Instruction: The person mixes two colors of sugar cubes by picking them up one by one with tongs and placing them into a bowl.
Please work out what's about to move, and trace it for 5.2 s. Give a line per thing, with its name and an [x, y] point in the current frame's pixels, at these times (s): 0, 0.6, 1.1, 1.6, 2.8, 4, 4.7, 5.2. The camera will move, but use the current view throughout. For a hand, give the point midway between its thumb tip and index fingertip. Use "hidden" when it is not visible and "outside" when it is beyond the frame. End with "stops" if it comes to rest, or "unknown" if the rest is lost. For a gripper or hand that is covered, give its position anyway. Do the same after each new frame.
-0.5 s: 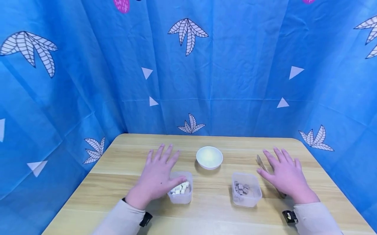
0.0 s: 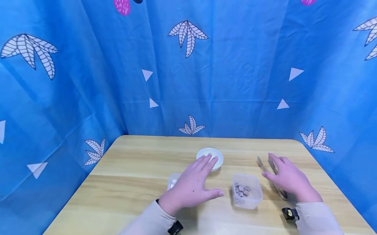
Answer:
metal tongs: [270, 174] [270, 174] [271, 175] [270, 172] [261, 168] [253, 182] [256, 174] [244, 158]
brown sugar cube: hidden hidden hidden hidden hidden hidden [237, 176] [225, 154]
left hand: [219, 174] [239, 183] [238, 187] [239, 189] stops
right hand: [264, 163] [272, 173] [271, 183] [273, 181] [267, 170] [256, 184] [264, 175] [249, 162]

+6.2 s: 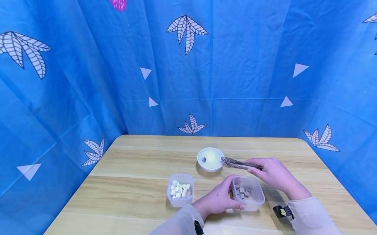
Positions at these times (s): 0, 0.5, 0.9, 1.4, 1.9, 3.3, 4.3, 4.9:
metal tongs: [242, 164] [251, 163] [262, 167] [259, 179] [254, 179] [257, 178] [240, 155] [237, 154]
brown sugar cube: hidden hidden hidden hidden hidden [238, 181] [220, 155] [218, 160]
right hand: [244, 167] [254, 165] [267, 168] [263, 180] [258, 180] [262, 180] [245, 158] [240, 156]

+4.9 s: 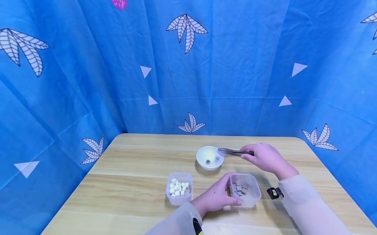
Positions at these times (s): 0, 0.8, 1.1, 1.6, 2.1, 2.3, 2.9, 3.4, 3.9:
metal tongs: [236, 153] [252, 162] [258, 171] [257, 179] [254, 181] [254, 180] [255, 170] [248, 160] [240, 156]
brown sugar cube: [217, 159] [210, 163] stops
brown sugar cube: hidden hidden hidden hidden hidden [238, 186] [234, 172] [228, 160] [222, 155]
right hand: [239, 155] [256, 162] [263, 169] [261, 178] [258, 183] [258, 181] [260, 170] [252, 162] [244, 158]

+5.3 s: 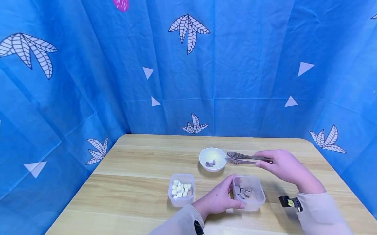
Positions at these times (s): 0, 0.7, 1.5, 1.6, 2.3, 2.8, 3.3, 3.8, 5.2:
metal tongs: [249, 159] [261, 177] [255, 185] [255, 184] [258, 181] [263, 175] [252, 161] [245, 160] [261, 167]
brown sugar cube: hidden hidden hidden hidden [240, 187] [242, 178] [230, 160] [225, 158] [213, 166]
right hand: [253, 160] [267, 177] [259, 185] [258, 187] [263, 182] [269, 175] [257, 163] [248, 162] [266, 167]

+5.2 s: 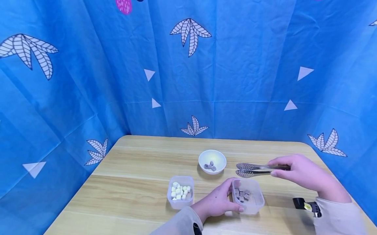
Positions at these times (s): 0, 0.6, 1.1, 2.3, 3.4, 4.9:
metal tongs: [262, 170] [261, 181] [255, 186] [263, 177] [246, 162] [263, 173]
brown sugar cube: hidden hidden hidden [241, 180] [226, 160] [214, 165]
right hand: [267, 169] [265, 182] [259, 186] [269, 177] [249, 164] [268, 173]

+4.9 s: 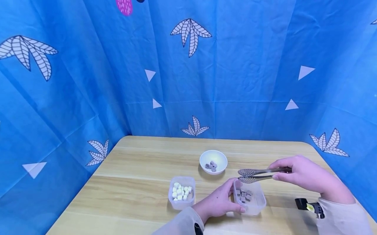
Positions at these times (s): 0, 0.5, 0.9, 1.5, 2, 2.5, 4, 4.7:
metal tongs: [263, 174] [260, 181] [257, 184] [255, 186] [255, 185] [260, 183] [244, 162] [249, 163]
brown sugar cube: hidden hidden hidden hidden [240, 190] [242, 187] [225, 159] [217, 169]
right hand: [269, 174] [265, 181] [262, 185] [261, 187] [262, 187] [265, 185] [247, 165] [251, 165]

